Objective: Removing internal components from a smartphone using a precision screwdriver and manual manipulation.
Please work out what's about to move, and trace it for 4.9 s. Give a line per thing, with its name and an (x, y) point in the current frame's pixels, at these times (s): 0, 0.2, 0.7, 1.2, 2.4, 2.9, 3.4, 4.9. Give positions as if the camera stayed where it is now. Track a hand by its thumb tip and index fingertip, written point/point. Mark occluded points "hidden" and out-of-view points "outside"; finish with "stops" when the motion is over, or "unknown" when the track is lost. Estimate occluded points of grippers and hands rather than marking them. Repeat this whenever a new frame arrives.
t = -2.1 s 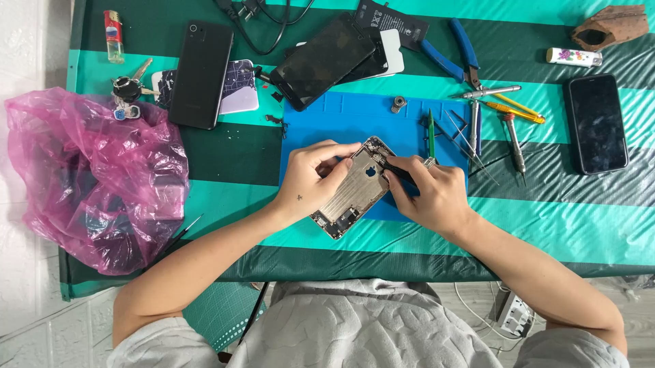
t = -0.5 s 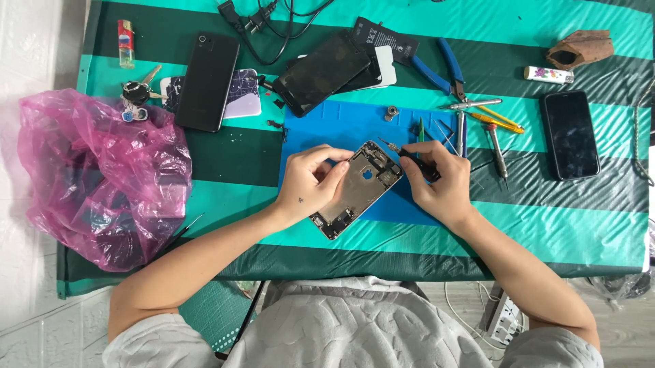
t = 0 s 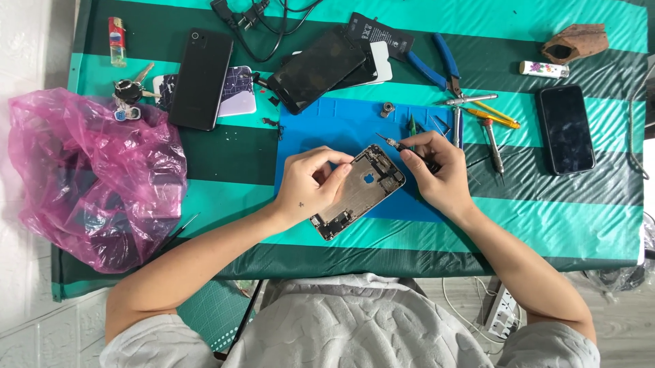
opened gold smartphone housing: (357, 192) (355, 194) (355, 197) (354, 196) (350, 204) (349, 203) (348, 205) (353, 184)
black precision screwdriver: (412, 154) (410, 154) (412, 154) (418, 148) (443, 131) (442, 131) (440, 132) (433, 137)
left hand: (345, 164)/(351, 160) (345, 162)/(352, 160) (350, 174)/(354, 173) (351, 171)/(355, 170) (356, 175)/(358, 175) (353, 174)/(362, 168) (354, 177)/(362, 170) (357, 194)/(360, 191)
right hand: (404, 150)/(402, 144) (403, 152)/(400, 145) (405, 152)/(402, 145) (411, 148)/(409, 140) (433, 129)/(438, 120) (432, 130)/(437, 121) (431, 131)/(436, 120) (427, 135)/(425, 125)

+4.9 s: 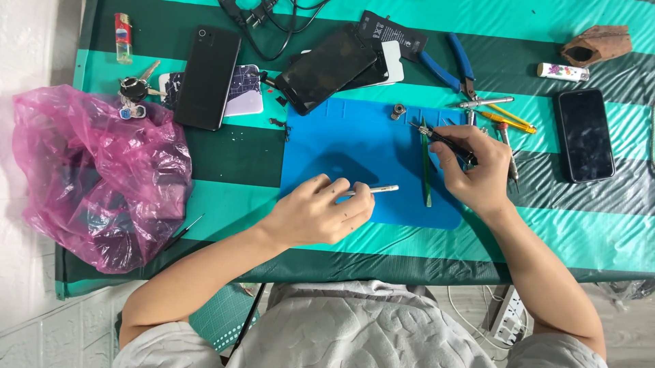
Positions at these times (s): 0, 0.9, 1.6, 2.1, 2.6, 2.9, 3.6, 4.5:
opened gold smartphone housing: (360, 191) (365, 199) (374, 199) (366, 190) (337, 174) (339, 181) (362, 184) (370, 190)
black precision screwdriver: (444, 142) (445, 143) (447, 144) (444, 144) (446, 146) (439, 149) (430, 172) (425, 191)
left hand: (365, 201)/(367, 198) (367, 206)/(388, 197) (370, 203)/(382, 197) (355, 191)/(376, 194) (317, 146)/(331, 135) (323, 153)/(336, 141) (329, 163)/(349, 156) (364, 183)/(361, 181)
right hand: (437, 140)/(436, 130) (434, 139)/(435, 131) (436, 140)/(435, 128) (434, 139)/(434, 129) (439, 144)/(431, 135) (431, 146)/(425, 137) (405, 194)/(402, 171) (385, 205)/(396, 201)

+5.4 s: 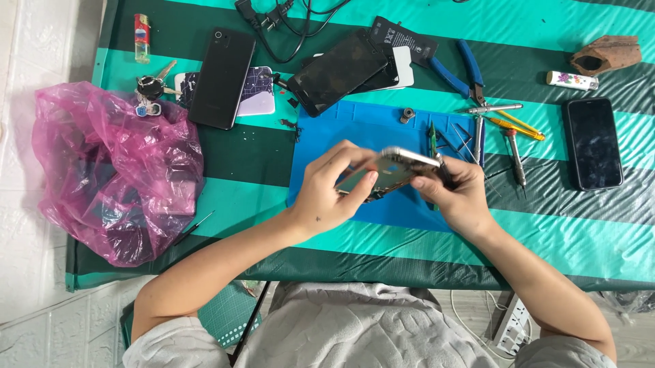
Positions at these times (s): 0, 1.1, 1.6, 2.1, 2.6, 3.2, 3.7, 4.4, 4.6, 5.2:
opened gold smartphone housing: (387, 174) (386, 195) (386, 196) (384, 179) (384, 173) (384, 172) (384, 172) (384, 172) (384, 174) (397, 171)
black precision screwdriver: (445, 174) (503, 124) (500, 127) (488, 122) stops
left hand: (372, 170)/(378, 166) (366, 225)/(393, 172) (366, 221)/(386, 167) (366, 199)/(375, 174) (367, 183)/(360, 187) (362, 184)/(358, 189) (359, 185)/(357, 191) (359, 186)/(362, 181) (359, 187)/(364, 180) (360, 181)/(370, 143)
right hand: (409, 178)/(413, 179) (488, 130)/(490, 109) (484, 132)/(488, 114) (448, 146)/(443, 137) (432, 158)/(432, 159) (428, 161)/(431, 163) (424, 165)/(428, 165) (408, 200)/(411, 163) (407, 196)/(413, 164) (419, 197)/(436, 176)

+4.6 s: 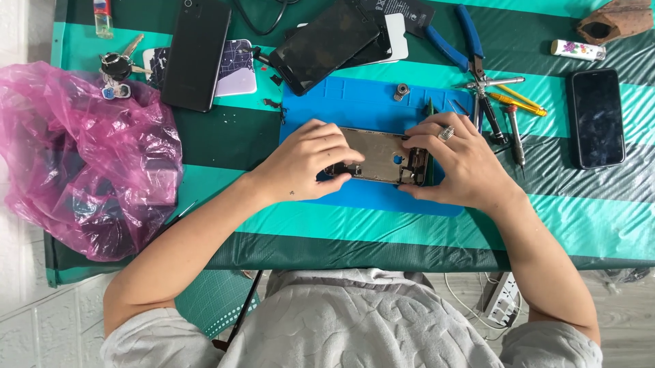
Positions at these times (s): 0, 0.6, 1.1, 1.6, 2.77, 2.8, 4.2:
opened gold smartphone housing: (377, 157) (389, 155) (395, 180) (394, 180) (391, 186) (391, 186) (383, 158)
left hand: (350, 173)/(355, 164) (351, 166)/(360, 125) (357, 200)/(335, 174) (354, 205)/(337, 177) (351, 203)/(341, 207) (351, 203)/(342, 207) (363, 193)/(338, 146)
right hand: (401, 180)/(407, 146) (413, 182)/(432, 160) (424, 207)/(503, 196) (425, 200)/(489, 201) (419, 184)/(438, 185) (419, 184)/(438, 185) (419, 179)/(426, 178)

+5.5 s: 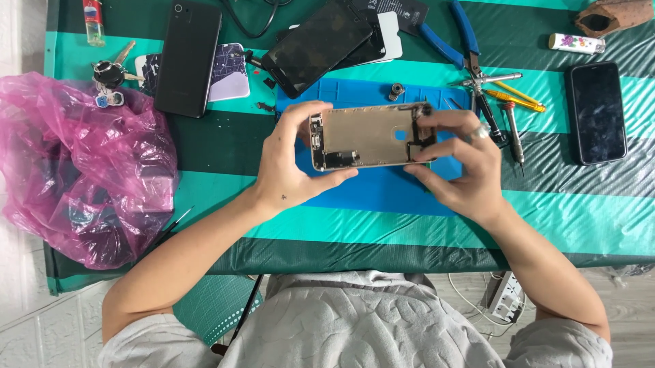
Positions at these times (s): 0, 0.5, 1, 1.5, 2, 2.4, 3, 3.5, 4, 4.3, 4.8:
opened gold smartphone housing: (372, 137) (385, 156) (384, 151) (383, 148) (383, 147) (382, 145) (388, 153) (387, 154) (388, 158) (390, 162) (387, 152)
left hand: (355, 169)/(324, 103) (351, 176)/(337, 163) (347, 173)/(332, 163) (350, 168)/(320, 178) (348, 171)/(312, 180) (351, 166)/(327, 177) (353, 180)/(325, 178) (354, 185)/(329, 183) (351, 185)/(338, 187) (348, 183)/(333, 189) (358, 175)/(323, 172)
right hand: (407, 163)/(418, 155) (417, 162)/(416, 171) (417, 163)/(417, 169) (413, 162)/(417, 168) (416, 165)/(417, 166) (416, 162)/(416, 164) (414, 160)/(420, 160) (416, 160)/(420, 160) (414, 156)/(416, 160) (412, 158)/(416, 165) (420, 157)/(424, 161)

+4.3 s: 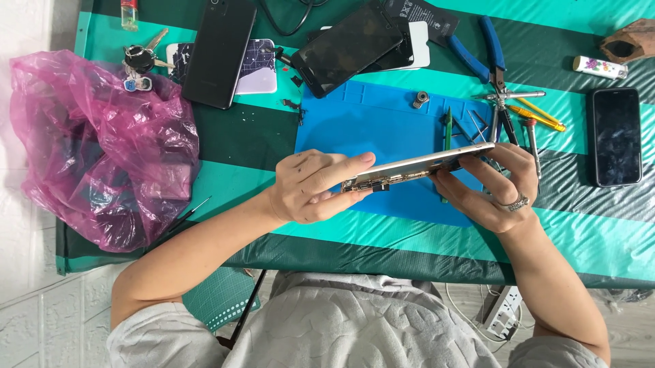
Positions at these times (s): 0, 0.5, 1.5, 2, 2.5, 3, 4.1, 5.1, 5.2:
opened gold smartphone housing: (416, 169) (412, 159) (402, 144) (402, 143) (398, 130) (394, 131) (380, 111) (410, 131) (411, 132)
black precision screwdriver: (507, 122) (507, 122) (507, 122) (507, 122) (507, 122) (513, 134) (516, 116) (477, 165) (461, 170)
left hand: (372, 186)/(360, 191) (381, 179)/(350, 173) (379, 181)/(350, 117) (369, 165)/(354, 126) (366, 158)/(350, 105) (368, 169)/(352, 121) (354, 137)/(343, 97) (358, 147)/(376, 123) (359, 148)/(378, 125)
right hand: (436, 166)/(439, 174) (443, 166)/(448, 170) (437, 173)/(445, 165) (442, 157)/(439, 164) (449, 152)/(440, 160) (492, 118)/(492, 122) (520, 113)/(516, 115) (484, 172)/(501, 165) (469, 182)/(479, 171)

